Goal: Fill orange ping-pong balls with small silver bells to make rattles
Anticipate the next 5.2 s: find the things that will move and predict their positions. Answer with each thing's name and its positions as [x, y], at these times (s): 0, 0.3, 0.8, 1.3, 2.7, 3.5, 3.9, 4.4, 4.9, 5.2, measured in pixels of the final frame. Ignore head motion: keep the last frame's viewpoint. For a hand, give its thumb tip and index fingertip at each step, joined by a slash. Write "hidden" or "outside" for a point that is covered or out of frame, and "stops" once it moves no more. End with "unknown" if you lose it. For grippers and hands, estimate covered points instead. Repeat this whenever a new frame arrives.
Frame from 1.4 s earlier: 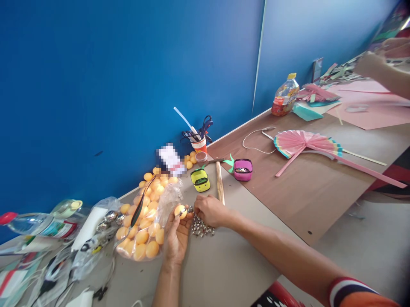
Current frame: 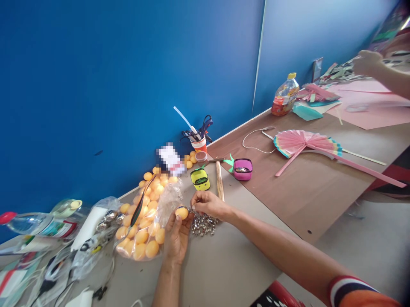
left hand: [180, 213]/[180, 205] [182, 214]/[179, 202] [180, 213]/[180, 205] [174, 213]/[175, 208] [173, 215]/[174, 205] [183, 215]/[178, 204] [186, 216]/[181, 207] stops

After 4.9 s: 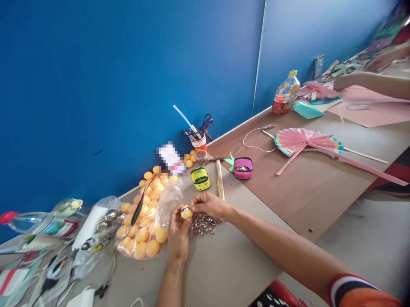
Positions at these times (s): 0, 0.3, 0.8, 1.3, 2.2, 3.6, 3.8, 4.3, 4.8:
orange ping-pong ball: [186, 212] [187, 212] [189, 213] [190, 214] [179, 212] [172, 216] [168, 216] [168, 216] [167, 220]
wooden-handled hammer: [220, 180] [220, 180] [220, 180] [220, 180] [220, 184] [202, 204] [186, 210] [186, 209] [185, 214]
left hand: [189, 216]/[183, 206] [190, 216]/[183, 207] [193, 217]/[186, 208] [193, 218]/[187, 208] [181, 214]/[175, 208] [177, 215]/[173, 211] [172, 216]/[168, 208] [171, 213]/[165, 209] [175, 215]/[166, 211]
right hand: [190, 211]/[191, 210] [191, 211]/[192, 211] [195, 211]/[196, 209] [196, 212]/[197, 210] [217, 180]/[219, 172] [196, 200]/[193, 200] [192, 213]/[193, 212] [195, 213]/[197, 215] [194, 213]/[199, 216]

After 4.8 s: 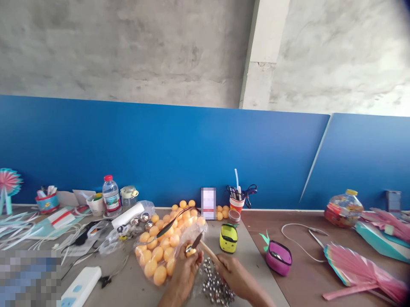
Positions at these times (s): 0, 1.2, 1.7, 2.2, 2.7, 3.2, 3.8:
left hand: [200, 250]/[191, 242] [184, 242]/[191, 245] unknown
right hand: [216, 263]/[220, 271] [212, 261]/[215, 270] [211, 256]/[213, 267] [210, 261]/[216, 273] [213, 262]/[216, 272] stops

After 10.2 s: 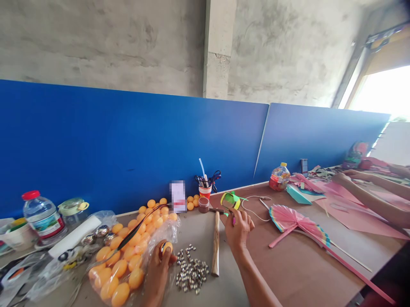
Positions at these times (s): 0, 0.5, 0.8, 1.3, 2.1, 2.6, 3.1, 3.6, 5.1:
yellow-green zip pouch: [231, 201] [214, 213] [210, 212] stops
small silver bell: hidden hidden hidden hidden hidden [192, 240] [192, 236] [172, 239] [170, 245]
right hand: [231, 214]/[228, 211] [218, 223]/[214, 217] [217, 226]/[215, 214] [191, 249]/[187, 250] [194, 247]/[190, 249] [196, 239]/[191, 242] [191, 235]/[191, 240] [173, 239]/[173, 237] [169, 246]/[169, 246]

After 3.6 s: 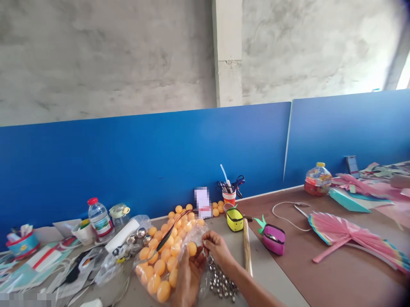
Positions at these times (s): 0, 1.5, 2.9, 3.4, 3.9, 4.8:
orange ping-pong ball: [192, 248] [196, 247] [197, 250] stops
left hand: [191, 244]/[194, 244] [198, 245]/[196, 241] [200, 249]/[194, 242] [201, 250]/[195, 242] unknown
right hand: [204, 242]/[203, 240] [200, 249]/[200, 249] [202, 249]/[203, 248] [202, 248]/[204, 249] [205, 250]/[205, 250] [205, 252]/[205, 250]

